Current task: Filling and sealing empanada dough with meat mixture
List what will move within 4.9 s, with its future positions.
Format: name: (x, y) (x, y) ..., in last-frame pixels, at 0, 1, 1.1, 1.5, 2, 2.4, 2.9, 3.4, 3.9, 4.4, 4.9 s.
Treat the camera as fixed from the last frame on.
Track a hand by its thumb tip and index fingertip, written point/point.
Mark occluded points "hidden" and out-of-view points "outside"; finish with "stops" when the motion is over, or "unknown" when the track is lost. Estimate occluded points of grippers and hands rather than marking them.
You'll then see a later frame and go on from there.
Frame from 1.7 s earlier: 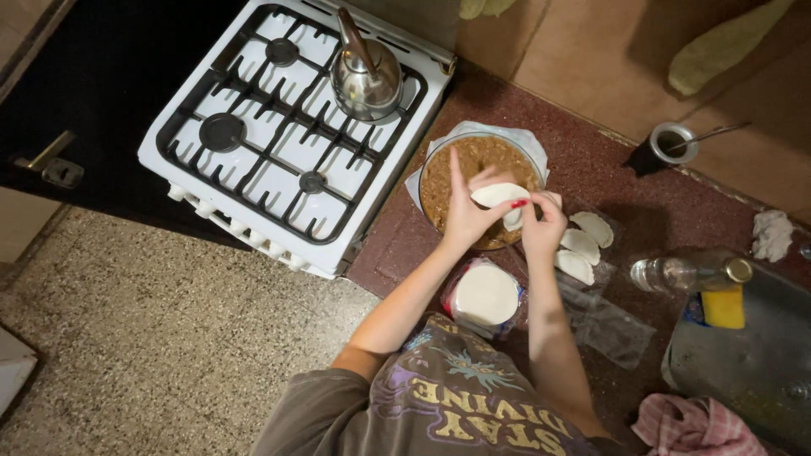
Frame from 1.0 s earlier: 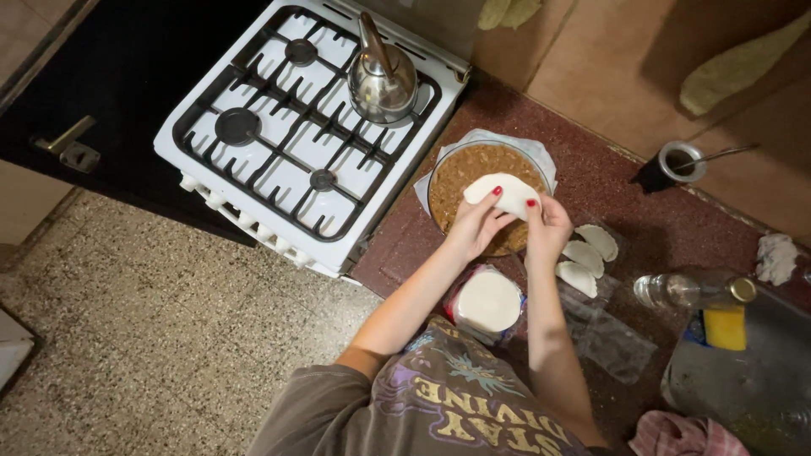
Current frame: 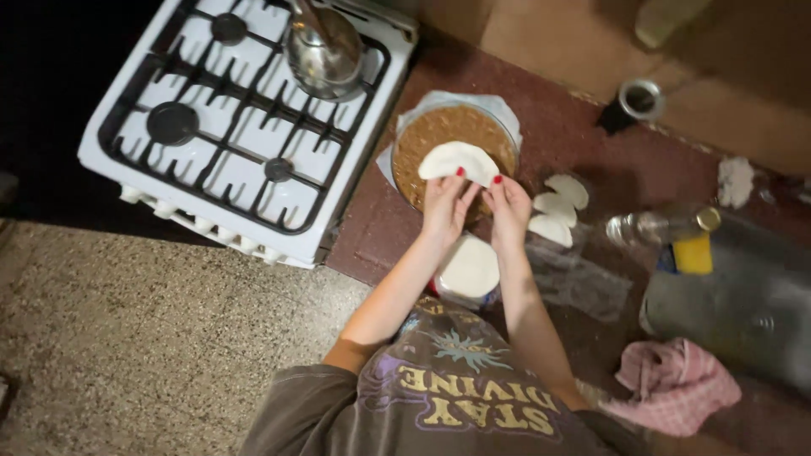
half-moon empanada: (459, 160) (471, 184) (471, 185) (471, 187) (476, 199) (472, 194) (468, 193) (466, 195) (470, 194) (478, 198) (481, 205)
left hand: (462, 170)/(452, 160) (480, 203)/(464, 181) (482, 206)/(464, 180) (487, 217)/(464, 178) (486, 227)/(475, 193) (484, 230)/(466, 187) (483, 232)/(464, 183) (477, 222)/(467, 189) (482, 229)/(468, 190) (491, 238)/(476, 196) (486, 233)/(483, 202)
right hand: (495, 176)/(494, 173) (492, 215)/(495, 210) (490, 217)/(518, 195) (488, 217)/(520, 200) (492, 224)/(499, 220) (490, 223)/(493, 223) (484, 224)/(517, 208) (481, 225)/(488, 218) (486, 221)/(486, 223) (494, 222)/(516, 215) (494, 226)/(497, 225)

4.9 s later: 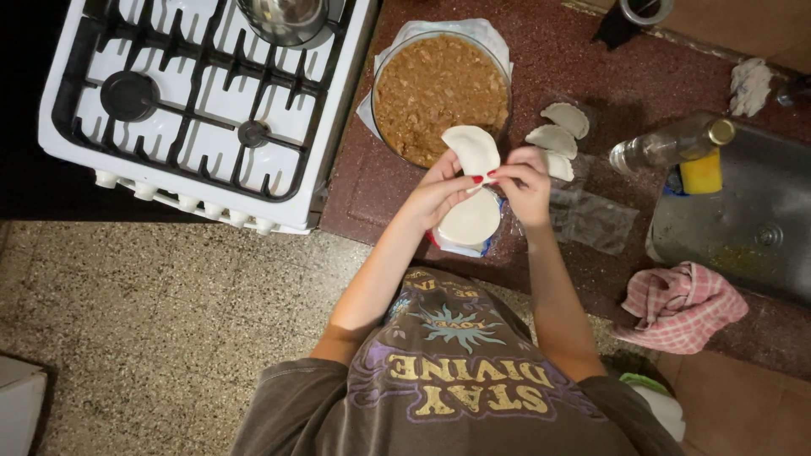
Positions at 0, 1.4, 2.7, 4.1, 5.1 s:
half-moon empanada: (474, 149) (485, 179) (478, 176) (485, 178) (474, 162)
left hand: (481, 180)/(476, 146) (477, 182)/(481, 169) (466, 176)/(470, 169) (478, 187)/(480, 173) (467, 180)/(463, 153)
right hand: (489, 171)/(492, 170) (497, 197)/(501, 198) (484, 201)/(486, 197) (490, 194)/(493, 192) (489, 189)/(505, 170)

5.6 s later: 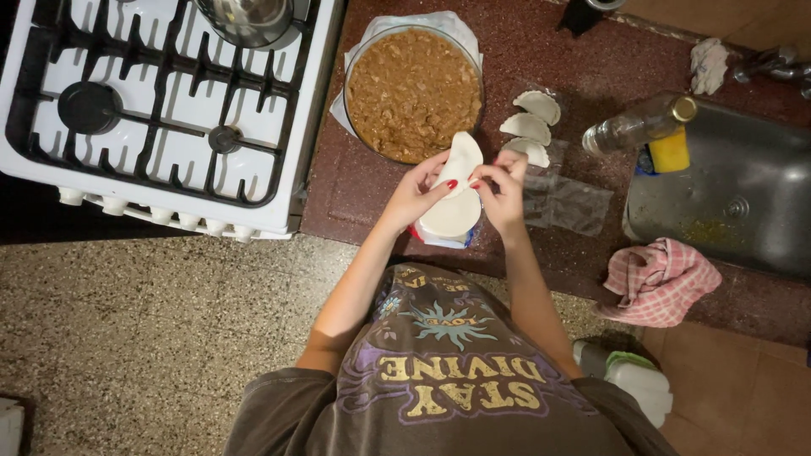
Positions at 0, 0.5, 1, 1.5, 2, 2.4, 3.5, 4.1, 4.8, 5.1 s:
half-moon empanada: (461, 161) (461, 162) (456, 174) (458, 169) (461, 171) (460, 177) (449, 160) (445, 162) stops
left hand: (454, 186)/(450, 152) (456, 189)/(452, 152) (449, 178)/(452, 168) (454, 193)/(459, 155) (456, 194)/(461, 160) (447, 183)/(455, 164) (437, 158)/(440, 132) (387, 156)/(430, 130) (376, 163)/(434, 126) (372, 156)/(429, 127)
right hand: (471, 174)/(473, 173) (475, 177)/(503, 170) (468, 186)/(467, 181) (470, 187)/(492, 164) (474, 181)/(497, 174) (470, 191)/(477, 182) (469, 172)/(492, 168) (466, 172)/(467, 172) (464, 170)/(495, 163) (471, 185)/(483, 181)

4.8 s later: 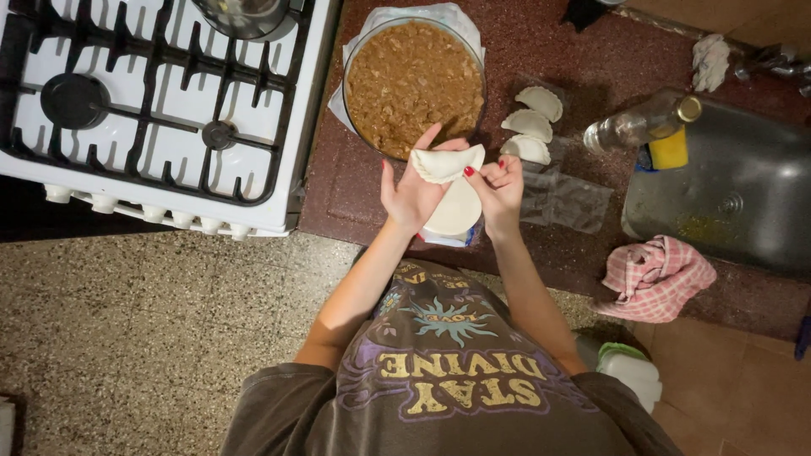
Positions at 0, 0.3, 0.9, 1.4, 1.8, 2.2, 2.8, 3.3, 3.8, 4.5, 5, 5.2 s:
half-moon empanada: (447, 163) (447, 163) (461, 176) (464, 179) (459, 175) (458, 176) (458, 179) (453, 176) (445, 177) (443, 161) stops
left hand: (379, 163)/(438, 125) (374, 155)/(432, 126) (395, 161)/(456, 140) (393, 170)/(464, 142) (386, 160)/(451, 140) (386, 160)/(455, 142) (385, 162)/(465, 143) (385, 156)/(453, 142) (373, 157)/(447, 135) (404, 149)/(438, 142) (458, 188)/(438, 136) (465, 195)/(433, 134)
right hand: (467, 169)/(499, 163) (474, 184)/(486, 180) (492, 188)/(496, 182) (497, 179)/(524, 181) (488, 187)/(495, 186) (490, 182)/(494, 179) (492, 176)/(520, 180) (490, 177)/(493, 179) (473, 190)/(477, 185) (475, 170)/(500, 160) (471, 187)/(470, 194) (473, 182)/(476, 184)

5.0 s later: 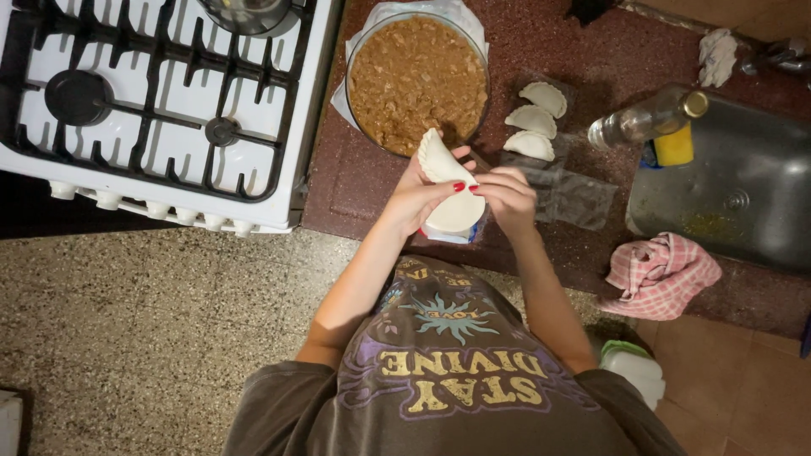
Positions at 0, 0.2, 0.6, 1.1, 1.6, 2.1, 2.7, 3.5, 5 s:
half-moon empanada: (442, 162) (443, 162) (449, 162) (453, 158) (491, 161) (497, 163) (517, 172) (525, 169) (532, 172)
left hand: (461, 185)/(440, 133) (467, 192)/(436, 131) (470, 194)/(441, 126) (461, 173)/(457, 143) (434, 163)/(425, 126) (453, 174)/(451, 140) (496, 183)/(494, 158) (370, 161)/(386, 157) (433, 198)/(437, 172)
right hand: (474, 184)/(472, 191) (476, 179)/(478, 181) (477, 176)/(494, 168) (490, 171)/(466, 137) (518, 128)/(489, 146) (535, 130)/(503, 152) (525, 169)/(524, 163) (535, 163)/(549, 171) (445, 180)/(445, 165)

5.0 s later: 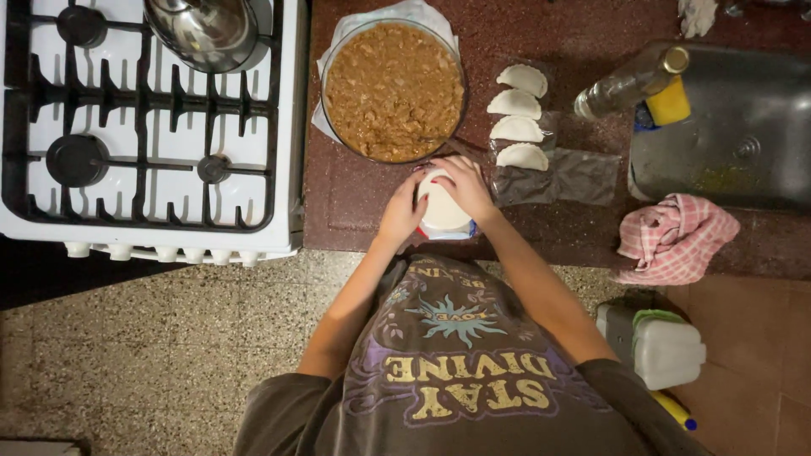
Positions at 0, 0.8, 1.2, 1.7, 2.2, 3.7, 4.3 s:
round white dough disc: (445, 200) (468, 209) (533, 190) (505, 218) (499, 213) (427, 172) (398, 181)
clear plastic separator sheet: hidden hidden hidden hidden hidden (537, 207) (520, 207)
left hand: (426, 198)/(425, 172) (464, 206)/(464, 198) (497, 186)/(523, 179) (506, 217)/(507, 207) (489, 210)/(494, 205) (419, 176)/(407, 156) (356, 178)/(387, 154)
right hand: (435, 179)/(432, 163) (496, 197)/(495, 196) (503, 217)/(508, 216) (505, 222)/(507, 218) (514, 211)/(531, 204) (563, 193)/(562, 185) (554, 196)/(570, 192)

